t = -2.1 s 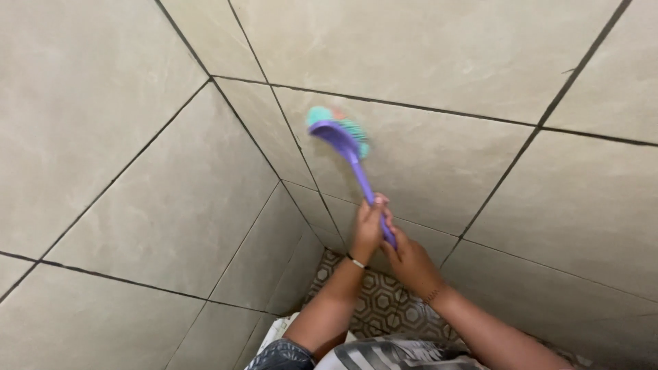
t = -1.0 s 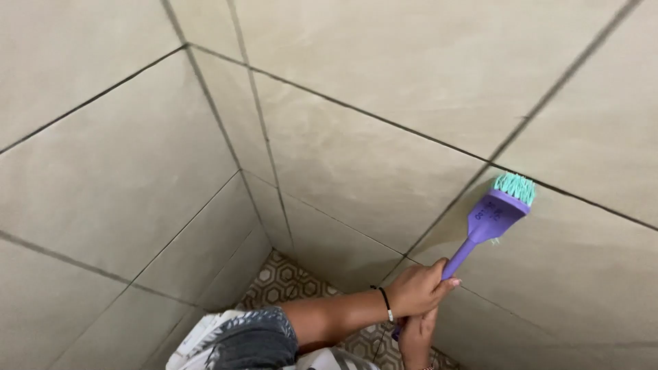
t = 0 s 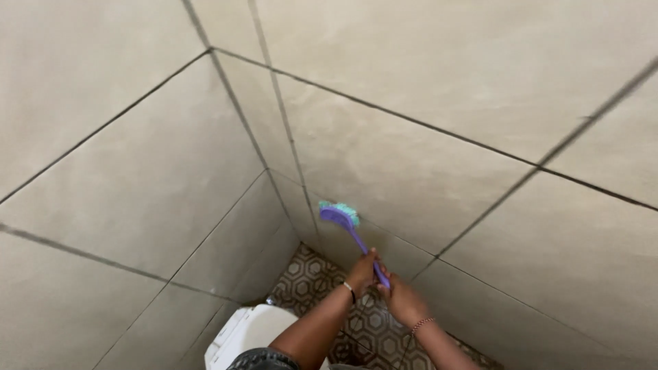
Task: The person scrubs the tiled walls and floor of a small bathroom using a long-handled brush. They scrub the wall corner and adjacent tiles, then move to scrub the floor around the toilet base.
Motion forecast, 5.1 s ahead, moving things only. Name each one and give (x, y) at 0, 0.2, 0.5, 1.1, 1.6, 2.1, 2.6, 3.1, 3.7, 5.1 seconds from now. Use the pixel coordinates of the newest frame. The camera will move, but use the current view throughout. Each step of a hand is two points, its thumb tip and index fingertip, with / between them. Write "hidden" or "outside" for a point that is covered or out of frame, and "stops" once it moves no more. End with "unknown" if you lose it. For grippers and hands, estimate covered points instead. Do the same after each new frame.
purple long-handled brush with teal bristles: (356, 236) (380, 243) (458, 242) outside (470, 248) (461, 238) (467, 226) (337, 163) (348, 221) (537, 305)
left hand: (374, 247)/(380, 258) (402, 257)/(405, 270) (485, 278)/(485, 277) outside (502, 278)/(500, 281) (490, 273)/(488, 280) (477, 259)/(473, 265) (350, 187)/(362, 195) (363, 230)/(374, 240) (433, 300)/(417, 288)
right hand: (380, 284)/(383, 283) (408, 297)/(409, 288) (476, 323)/(475, 301) (582, 369)/(579, 349) (500, 327)/(499, 305) (485, 317)/(473, 300) (441, 299)/(437, 296) (351, 239)/(348, 232) (375, 270)/(379, 267) outside

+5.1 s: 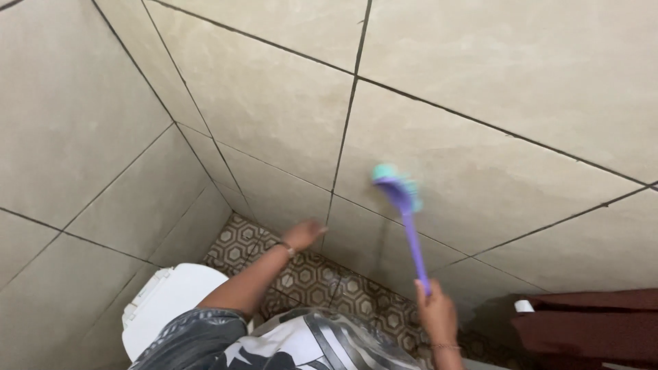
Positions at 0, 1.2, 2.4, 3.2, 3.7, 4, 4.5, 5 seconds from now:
purple long-handled brush with teal bristles: (409, 226) (606, 212) (437, 259) (406, 215) (418, 165) (313, 153) (340, 141) (435, 205)
left hand: (328, 231)/(319, 225) (265, 312)/(259, 311) (336, 135)/(330, 84) (335, 131)/(325, 84) (323, 159)/(324, 166) (315, 173)/(324, 167) (340, 158)/(348, 158) (425, 222)/(421, 221)
right hand: (420, 284)/(425, 292) (535, 272)/(523, 282) (440, 308)/(450, 313) (425, 272)/(434, 276) (404, 226)/(405, 233) (325, 216)/(330, 219) (341, 213)/(337, 224) (386, 251)/(374, 256)

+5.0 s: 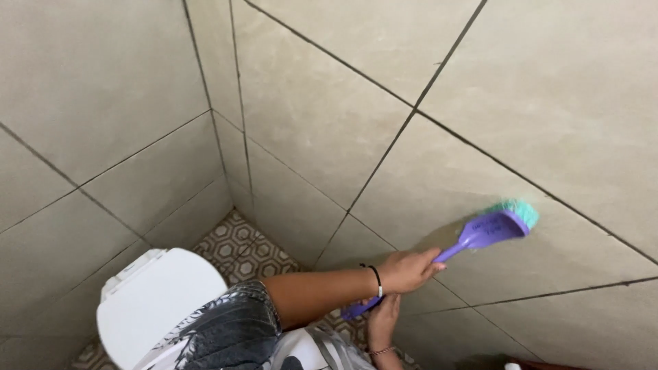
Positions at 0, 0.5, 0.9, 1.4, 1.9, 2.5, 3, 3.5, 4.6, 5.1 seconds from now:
purple long-handled brush with teal bristles: (452, 251) (364, 166) (320, 204) (396, 184) (268, 149) (410, 187) (463, 183) (410, 196) (528, 303) (391, 218)
left hand: (443, 265)/(437, 263) (366, 180)/(377, 180) (323, 206)/(330, 213) (387, 190)/(388, 193) (274, 152)/(284, 158) (405, 188)/(405, 195) (469, 199)/(470, 201) (433, 215)/(432, 214) (538, 332)/(516, 306) (407, 237)/(404, 239)
right hand: (393, 285)/(379, 287) (375, 269)/(369, 254) (343, 279)/(338, 275) (355, 252)/(334, 259) (296, 218)/(300, 227) (354, 252)/(339, 255) (408, 281)/(397, 285) (401, 295)/(402, 306) (453, 347)/(430, 342) (397, 300)/(394, 310)

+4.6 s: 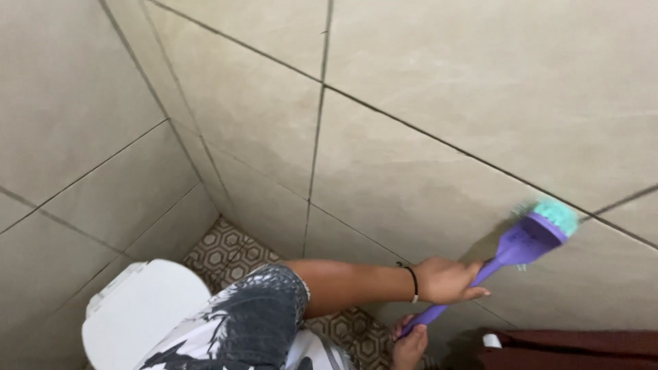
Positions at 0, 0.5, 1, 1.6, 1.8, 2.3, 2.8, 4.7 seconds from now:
purple long-handled brush with teal bristles: (487, 270) (352, 203) (346, 169) (225, 63) (213, 70) (265, 84) (252, 78) (393, 202)
left hand: (487, 295)/(471, 274) (362, 219)/(362, 222) (343, 179)/(344, 180) (241, 73)/(252, 80) (222, 70)/(230, 80) (267, 94)/(275, 94) (261, 84)/(261, 84) (399, 216)/(396, 215)
right hand: (425, 325)/(404, 323) (369, 285)/(369, 296) (352, 248)/(343, 250) (260, 161)/(261, 180) (245, 170)/(254, 177) (261, 188)/(257, 203) (265, 185)/(277, 197) (391, 292)/(393, 296)

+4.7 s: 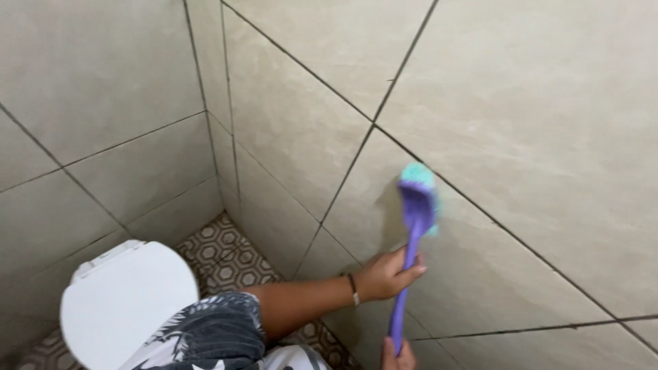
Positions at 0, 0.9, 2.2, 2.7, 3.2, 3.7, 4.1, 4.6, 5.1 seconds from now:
purple long-handled brush with teal bristles: (412, 248) (450, 316) (315, 152) (248, 157) (326, 224) (318, 236) (388, 231) (354, 217) (539, 347)
left hand: (422, 269)/(418, 266) (457, 335)/(448, 326) (311, 157)/(308, 162) (251, 161)/(253, 169) (321, 221)/(318, 220) (322, 240)/(320, 241) (386, 236)/(387, 235) (366, 225)/(363, 229) (333, 267)/(331, 273)
right hand: (388, 338)/(388, 342) outside (291, 234)/(290, 243) (252, 218)/(254, 232) (303, 297)/(301, 308) (313, 314)/(315, 326) (351, 310)/(347, 327) (363, 306)/(365, 312) outside

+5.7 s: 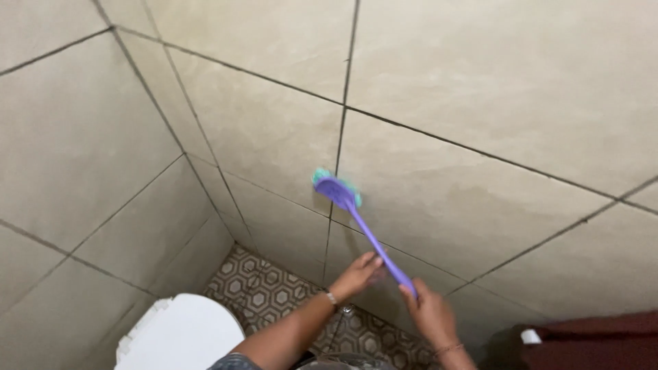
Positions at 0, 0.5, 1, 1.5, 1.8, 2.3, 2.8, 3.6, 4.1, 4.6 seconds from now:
purple long-handled brush with teal bristles: (361, 223) (508, 258) (443, 179) (466, 178) (426, 176) (251, 177) (254, 113) (303, 168) (342, 187) (332, 226)
left hand: (381, 259)/(389, 253) (476, 288)/(484, 289) (433, 220)/(443, 229) (433, 210)/(437, 222) (387, 204)/(393, 207) (257, 197)/(272, 202) (256, 147)/(264, 151) (302, 191)/(311, 196) (346, 214)/(355, 218) (345, 239)/(355, 248)
right hand: (402, 290)/(411, 294) (442, 318)/(432, 306) (421, 268)/(415, 272) (398, 259)/(398, 243) (369, 248)/(372, 235) (279, 240)/(283, 249) (259, 202)/(262, 188) (318, 246)/(322, 234) (354, 269)/(360, 255) (366, 290)/(371, 293)

